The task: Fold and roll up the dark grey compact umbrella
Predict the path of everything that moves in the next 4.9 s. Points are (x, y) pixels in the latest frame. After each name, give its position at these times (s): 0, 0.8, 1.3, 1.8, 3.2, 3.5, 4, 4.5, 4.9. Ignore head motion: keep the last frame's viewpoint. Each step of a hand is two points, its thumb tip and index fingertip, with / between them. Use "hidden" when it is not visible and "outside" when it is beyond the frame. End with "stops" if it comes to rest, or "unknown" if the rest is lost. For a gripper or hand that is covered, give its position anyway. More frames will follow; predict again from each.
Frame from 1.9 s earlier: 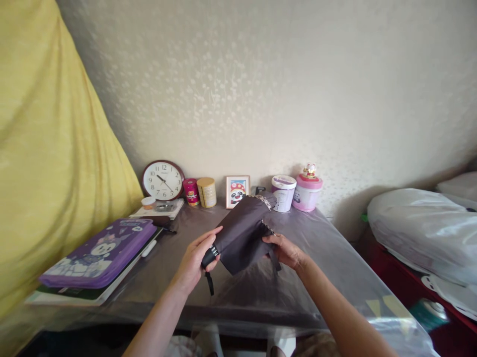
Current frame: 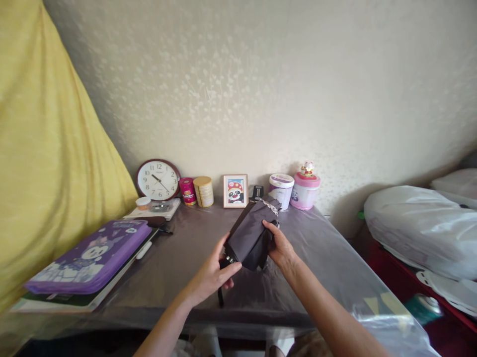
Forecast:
dark grey compact umbrella: (250, 236) (249, 234) (249, 234) (247, 228) (251, 235) (254, 240) (252, 239) (252, 242) (255, 244)
left hand: (239, 261)/(231, 237) (241, 269)/(238, 259) (244, 271)/(237, 278) (242, 269)/(234, 277) (234, 267)/(232, 259) (239, 274)/(240, 256) (239, 272)/(242, 258) (230, 271)/(232, 253) (237, 274)/(236, 260)
right hand: (262, 223)/(261, 223) (262, 223)/(261, 222) (261, 223)/(259, 223) (256, 235)/(251, 235) (262, 223)/(259, 229) (262, 226)/(260, 228) (264, 229)/(262, 231) (265, 226)/(265, 229) (267, 225)/(267, 227)

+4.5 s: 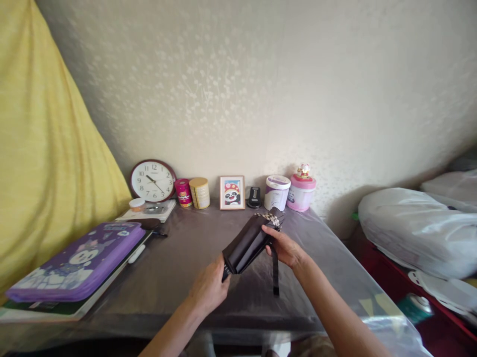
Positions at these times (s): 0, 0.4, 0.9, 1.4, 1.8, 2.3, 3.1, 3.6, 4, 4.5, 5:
dark grey compact umbrella: (249, 244) (252, 247) (251, 248) (251, 248) (252, 248) (253, 251) (232, 271) (230, 267) (226, 267) (227, 269) (235, 270)
left hand: (226, 274)/(229, 256) (233, 278)/(232, 263) (234, 276)/(233, 268) (239, 281)/(239, 275) (242, 280)/(239, 272) (241, 284)/(237, 270) (239, 268)/(242, 246) (234, 261)/(239, 256) (229, 257)/(234, 256) (232, 260)/(237, 254) (239, 269)/(241, 245)
right hand: (262, 228)/(261, 231) (263, 227)/(263, 229) (264, 226)/(264, 227) (266, 226)/(265, 226) (268, 225)/(267, 225) (268, 226)/(267, 227) (256, 251)/(249, 235) (260, 263)/(250, 248) (259, 260)/(252, 255) (260, 245)/(258, 243) (261, 250)/(259, 249)

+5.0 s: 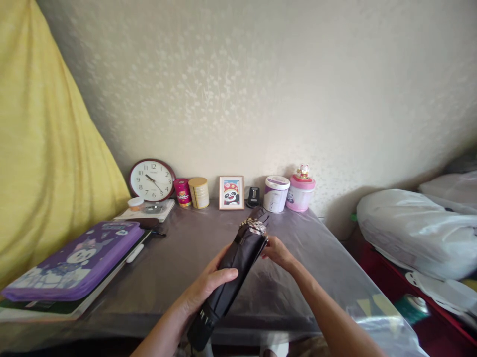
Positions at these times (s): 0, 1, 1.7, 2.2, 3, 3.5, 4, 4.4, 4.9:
dark grey compact umbrella: (233, 270) (229, 266) (220, 263) (226, 262) (232, 263) (234, 266) (239, 273) (236, 269) (244, 267)
left hand: (238, 268)/(240, 244) (235, 267)/(238, 240) (227, 256)/(224, 234) (232, 261)/(229, 235) (234, 273)/(234, 242) (238, 272)/(238, 244) (249, 279)/(249, 259) (244, 273)/(244, 271) (249, 273)/(248, 278)
right hand: (260, 250)/(258, 249) (247, 246)/(247, 242) (254, 250)/(251, 251) (251, 247)/(248, 247) (241, 246)/(238, 249) (250, 229)/(259, 220) (254, 222)/(261, 221) (253, 223)/(257, 220) (267, 216)/(270, 218)

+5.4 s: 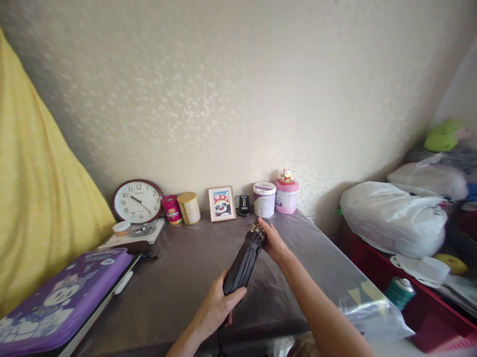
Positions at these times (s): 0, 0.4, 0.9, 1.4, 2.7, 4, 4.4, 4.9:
dark grey compact umbrella: (241, 268) (240, 266) (241, 267) (230, 257) (228, 254) (249, 258) (242, 246) (238, 251)
left hand: (245, 286)/(239, 270) (238, 288)/(233, 262) (239, 284)/(229, 255) (231, 267)/(222, 252) (229, 264)/(221, 250) (241, 293)/(240, 264) (222, 277)/(225, 251) (205, 268)/(208, 244)
right hand: (259, 221)/(258, 222) (248, 232)/(259, 220) (258, 223)/(260, 225) (256, 226)/(255, 235) (242, 235)/(244, 241) (262, 224)/(260, 225) (270, 222)/(266, 223) (282, 229)/(280, 228)

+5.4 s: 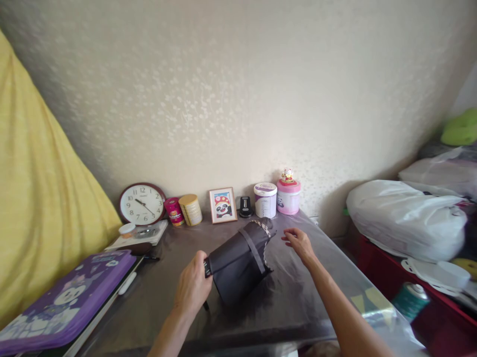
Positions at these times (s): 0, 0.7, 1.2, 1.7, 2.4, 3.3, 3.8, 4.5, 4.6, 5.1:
dark grey compact umbrella: (238, 261) (232, 232) (228, 234) (254, 275) (247, 260) (254, 272) (254, 277) (258, 293) (258, 291) (259, 287)
left hand: (206, 271)/(209, 263) (207, 262)/(205, 276) (225, 267)/(219, 280) (200, 270)/(207, 266) (223, 299)/(227, 287) unknown
right hand: (284, 234)/(284, 233) (277, 241)/(278, 240) (279, 230)/(279, 230) (274, 238)/(273, 241) (273, 239)/(270, 226) (271, 235)/(268, 230) (276, 223)/(271, 225) (257, 246)/(255, 240) (258, 240)/(255, 234) (259, 234)/(253, 235)

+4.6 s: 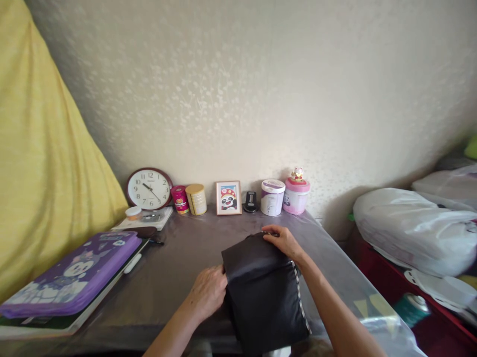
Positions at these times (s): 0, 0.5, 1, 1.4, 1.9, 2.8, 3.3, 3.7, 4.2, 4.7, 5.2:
dark grey compact umbrella: (262, 286) (264, 281) (257, 282) (252, 270) (245, 268) (248, 274) (251, 278) (249, 276) (250, 277) stops
left hand: (221, 284)/(234, 279) (223, 286)/(230, 262) (223, 282)/(231, 246) (217, 276)/(227, 252) (214, 273)/(220, 251) (215, 281)/(227, 258) (228, 278)/(228, 264) (221, 267)/(226, 274) (222, 268)/(225, 276) (227, 275)/(230, 271) (220, 269)/(214, 245)
right hand: (265, 235)/(262, 229) (266, 230)/(259, 231) (251, 245)/(246, 247) (286, 232)/(279, 229) (274, 267)/(262, 253) (267, 237)/(264, 238) (253, 229)/(249, 229) (262, 231)/(259, 232) (265, 230)/(266, 232) (264, 214)/(259, 213) (248, 226)/(246, 221)

